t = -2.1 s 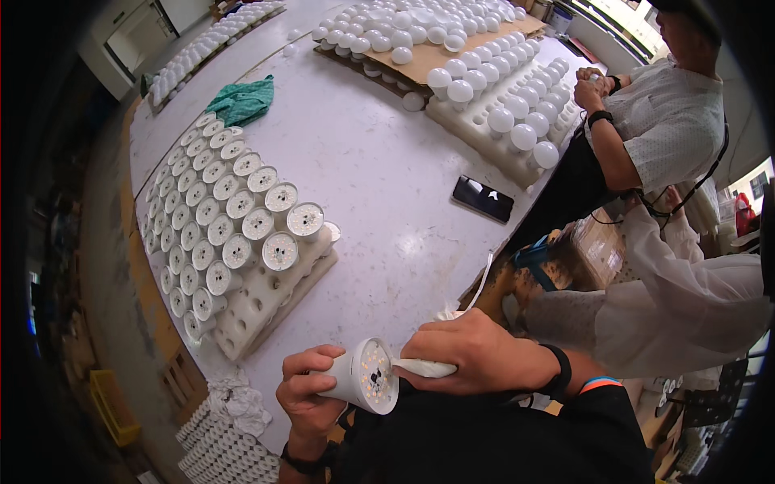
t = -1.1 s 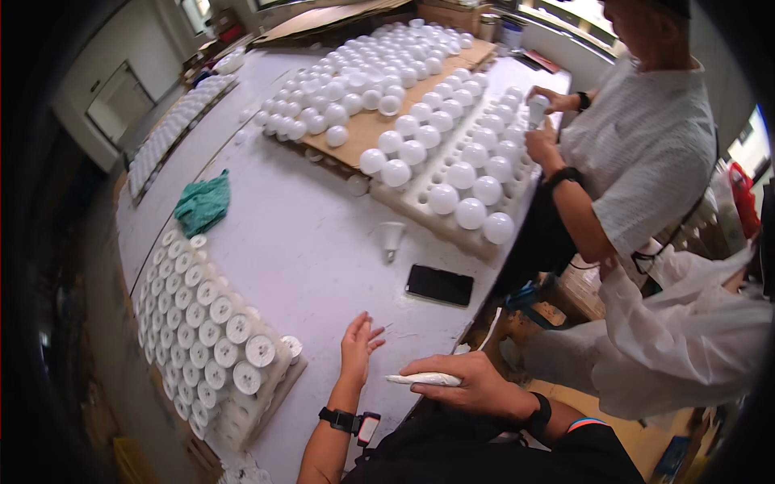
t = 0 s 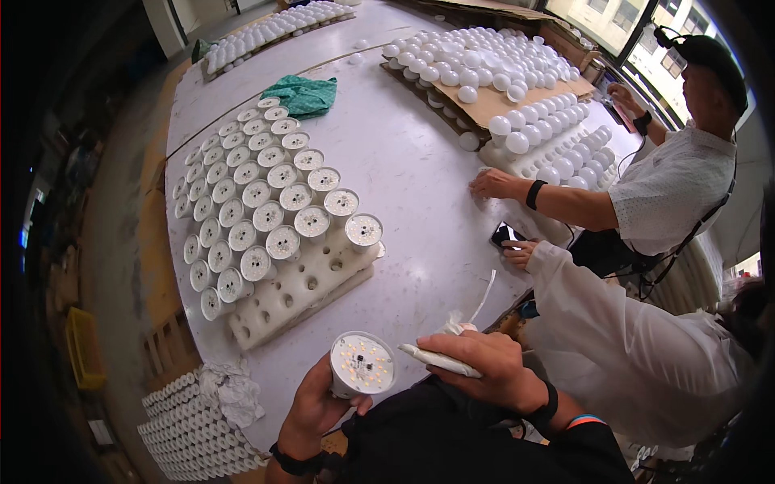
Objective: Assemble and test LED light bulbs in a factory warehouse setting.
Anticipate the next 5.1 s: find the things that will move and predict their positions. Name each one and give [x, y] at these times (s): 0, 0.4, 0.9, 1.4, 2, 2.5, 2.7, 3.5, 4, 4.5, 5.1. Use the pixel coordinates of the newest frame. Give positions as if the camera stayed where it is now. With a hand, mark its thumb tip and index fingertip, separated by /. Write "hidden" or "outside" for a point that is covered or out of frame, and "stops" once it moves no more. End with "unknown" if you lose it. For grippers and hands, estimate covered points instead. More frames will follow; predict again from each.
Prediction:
white glue squeeze bag: [443, 359] [432, 380] [421, 382] [425, 381] [430, 379] [439, 383] [454, 368] [530, 263] [501, 284] [456, 354] [417, 386]
uncapped LED bulb body: [360, 367] [386, 391] [381, 395] [387, 396] [409, 384] [404, 380] [409, 356] [503, 193] stops
uncapped LED bulb body: [363, 231] [363, 231] [363, 231] [363, 231] [363, 231] [363, 231] [363, 231] [363, 231] [364, 232] [376, 359] [379, 400]
left hand: [321, 352]/[366, 354] [340, 367]/[386, 373] [341, 368]/[385, 378] [338, 376]/[375, 370] [360, 411]/[354, 369] [360, 406]/[346, 403] [355, 386]/[343, 367] [468, 242]/[459, 232] [370, 254]/[355, 244] [344, 344]/[390, 349] [345, 369]/[383, 385]
right hand: [431, 366]/[425, 336] [424, 384]/[412, 357] [419, 386]/[402, 356] [426, 383]/[412, 360] [427, 381]/[433, 368] [419, 387]/[427, 376] [431, 373]/[438, 362] [516, 270]/[518, 247] [489, 292]/[485, 269] [444, 359]/[440, 332] [420, 390]/[399, 358]

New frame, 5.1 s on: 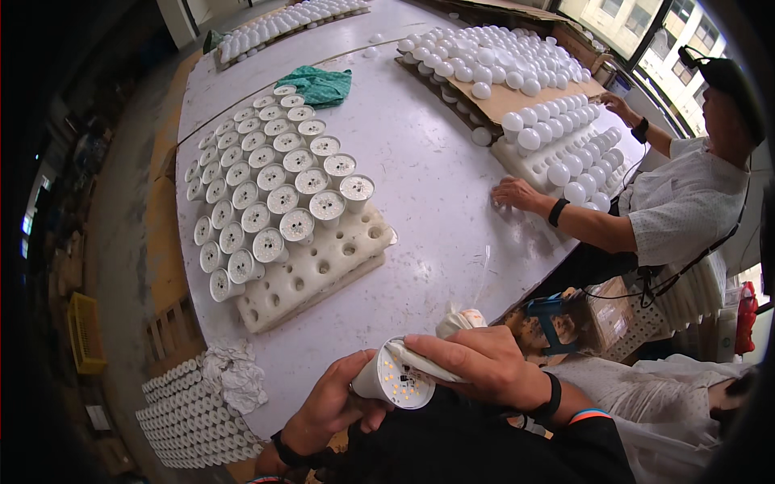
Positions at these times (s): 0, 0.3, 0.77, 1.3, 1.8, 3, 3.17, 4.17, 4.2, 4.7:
white glue squeeze bag: [431, 365] [430, 366] [438, 358] [447, 359] [473, 346] [553, 244] [539, 248] [480, 325] [480, 326] [469, 331]
uncapped LED bulb body: [395, 376] [398, 375] [421, 358] [413, 347] [413, 324] [644, 152] stops
uncapped LED bulb body: [297, 226] [297, 226] [297, 226] [297, 226] [297, 226] [297, 226] [297, 226] [411, 334] [418, 338] [441, 343]
left hand: [357, 350]/[393, 368] [356, 350]/[395, 367] [353, 372]/[372, 340] [368, 386]/[369, 377] [372, 362]/[341, 361] [391, 245]/[390, 246] [310, 260]/[303, 259] [356, 321]/[399, 329] [362, 323]/[406, 334] [392, 327]/[430, 349]
right hand: [433, 371]/[416, 335] [436, 371]/[416, 335] [439, 361]/[432, 335] [438, 359]/[448, 347] [454, 348]/[460, 333] [545, 251]/[544, 234] [525, 256]/[523, 238] [469, 333]/[466, 294] [468, 334]/[465, 295] [466, 338]/[456, 300]

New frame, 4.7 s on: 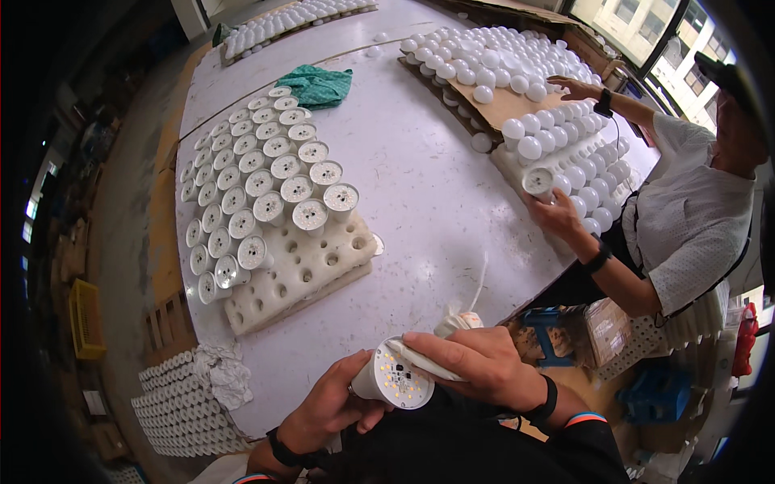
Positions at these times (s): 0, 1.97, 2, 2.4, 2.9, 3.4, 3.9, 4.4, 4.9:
white glue squeeze bag: [430, 363] [555, 279] [557, 276] [555, 262] [480, 277] [436, 336] [427, 366] [421, 370] [422, 371]
uncapped LED bulb body: [395, 375] [452, 246] [456, 245] [500, 192] stops
uncapped LED bulb body: [251, 252] [251, 252] [251, 252] [251, 252] [251, 252] [273, 282] [378, 374] [385, 382] [385, 381]
left hand: [358, 348]/[396, 373] [419, 259]/[434, 261] [425, 256]/[439, 259] [475, 228]/[463, 222] [269, 298]/[265, 291] [278, 285]/[280, 276] [333, 350]/[381, 362] [346, 354]/[387, 371] [340, 364]/[374, 358]
right hand: [430, 367]/[414, 333] [548, 279]/[543, 270] [550, 279]/[545, 269] [543, 270]/[544, 249] [471, 278]/[465, 262] [423, 342]/[414, 317] [423, 367]/[411, 336] [428, 373]/[405, 342] [427, 370]/[413, 345]

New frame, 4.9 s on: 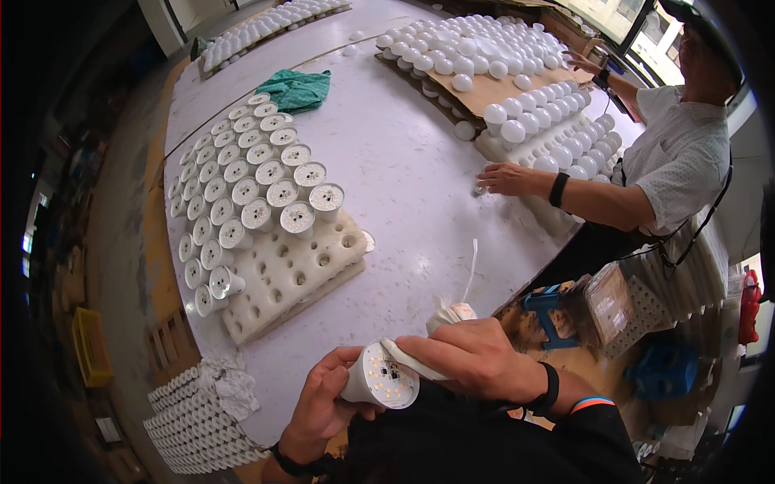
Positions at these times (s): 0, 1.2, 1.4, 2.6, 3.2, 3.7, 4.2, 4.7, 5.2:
white glue squeeze bag: [419, 363] [505, 297] [538, 268] [510, 245] [436, 316] [449, 314] [499, 285] [496, 306] [501, 309]
uncapped LED bulb body: [381, 376] [413, 283] [441, 250] [509, 191] stops
uncapped LED bulb body: [297, 218] [297, 218] [297, 218] [297, 218] [302, 297] [354, 327] [434, 314] [431, 331] [444, 335]
left hand: [337, 364]/[371, 355] [381, 312]/[377, 289] [415, 257]/[425, 256] [308, 253]/[288, 246] [279, 289]/[316, 287] [312, 335]/[348, 303] [389, 313]/[423, 297] [387, 313]/[429, 321] [402, 307]/[443, 319]
right hand: [424, 363]/[406, 338] [483, 313]/[485, 294] [528, 275]/[522, 254] [507, 241]/[502, 229] [436, 306]/[434, 292] [448, 310]/[447, 287] [497, 288]/[493, 265] [483, 312]/[482, 278] [493, 315]/[489, 278]

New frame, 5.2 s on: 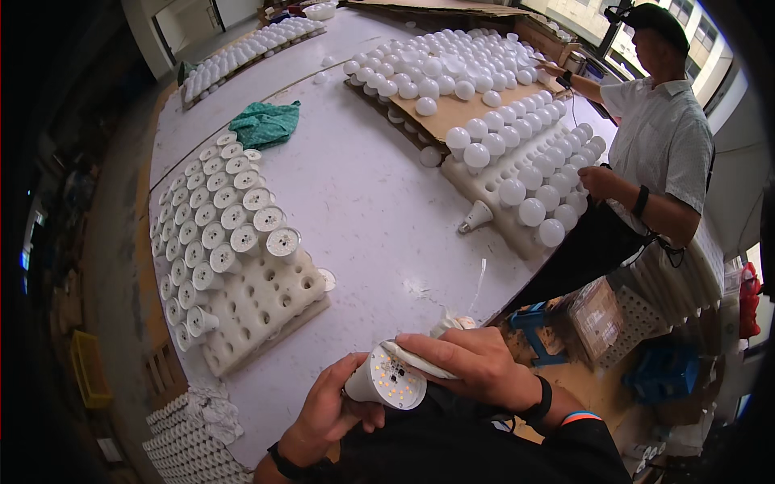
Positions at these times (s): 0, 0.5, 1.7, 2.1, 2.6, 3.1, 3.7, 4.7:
white glue squeeze bag: [426, 364] [429, 361] [519, 284] [548, 260] [499, 280] [394, 343] [341, 350] [333, 362]
uncapped LED bulb body: [389, 378] [382, 372] [401, 268] [430, 228] stops
left hand: [339, 355]/[384, 364] [340, 362]/[368, 348] [398, 264]/[406, 259] [437, 233]/[436, 232] [582, 321]/[602, 153] unknown
right hand: [423, 367]/[407, 337] [427, 364]/[419, 341] [502, 292]/[499, 273] [536, 265]/[530, 252] [489, 289]/[482, 270] [382, 346]/[370, 332] [334, 350]/[324, 331] [325, 360]/[329, 345]

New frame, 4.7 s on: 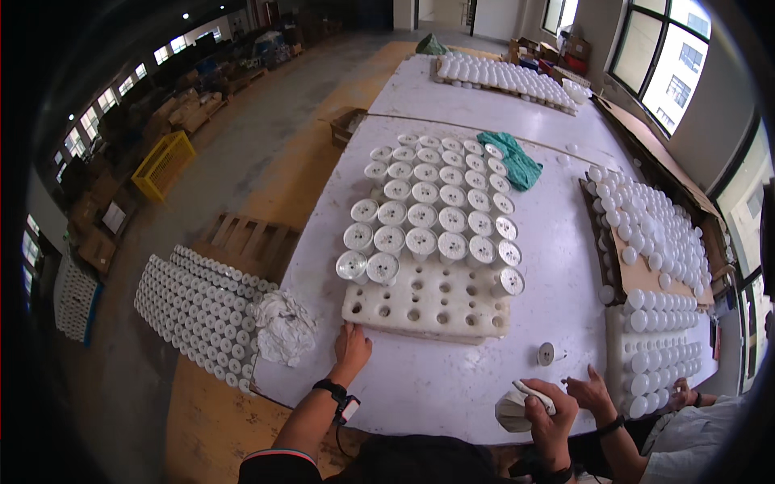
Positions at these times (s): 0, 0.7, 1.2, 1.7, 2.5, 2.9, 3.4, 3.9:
white glue squeeze bag: [526, 402] [528, 417] hidden hidden [590, 409] [563, 386] [529, 399] [514, 399]
white foam tray with holes: [431, 240] [439, 247] [468, 218] [488, 192] [519, 240] [498, 256] [477, 277] [467, 280]
left hand: [368, 341]/[359, 325] [394, 349]/[396, 325] [409, 331]/[417, 330] [436, 341]/[436, 330] [451, 351]/[449, 337] [428, 365]/[428, 352] [378, 385]/[383, 374] [344, 366]/[345, 358]
right hand: [528, 397]/[527, 387] [518, 418]/[521, 398] [584, 340]/[576, 302] [590, 370]/[590, 347] [572, 382]/[573, 362] [554, 393]/[558, 370] [524, 406]/[518, 381] [500, 408]/[511, 383]

